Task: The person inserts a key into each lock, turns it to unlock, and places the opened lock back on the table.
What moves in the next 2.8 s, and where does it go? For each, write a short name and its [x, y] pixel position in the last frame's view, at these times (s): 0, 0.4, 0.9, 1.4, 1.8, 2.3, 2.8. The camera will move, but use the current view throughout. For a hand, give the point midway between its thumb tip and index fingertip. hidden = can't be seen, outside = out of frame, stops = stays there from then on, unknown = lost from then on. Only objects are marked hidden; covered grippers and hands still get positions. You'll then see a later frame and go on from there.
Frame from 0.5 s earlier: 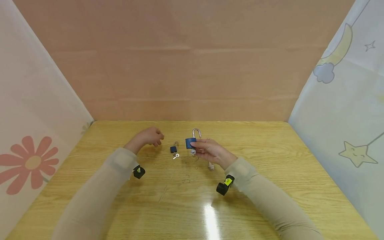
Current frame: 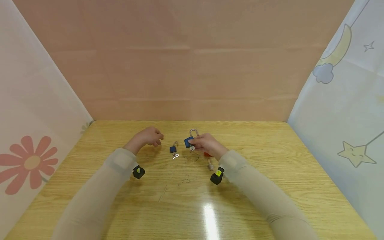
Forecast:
right hand: [192, 142] [189, 147] [189, 150] [191, 150] [192, 150] [211, 131] [227, 134]

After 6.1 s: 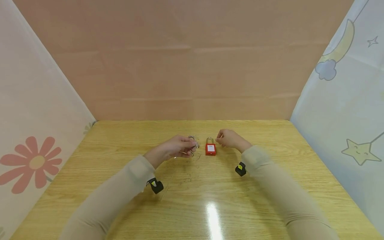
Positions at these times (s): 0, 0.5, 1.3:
red padlock: [211, 149] [209, 149] [208, 141]
right hand: [220, 141] [211, 150] [209, 138]

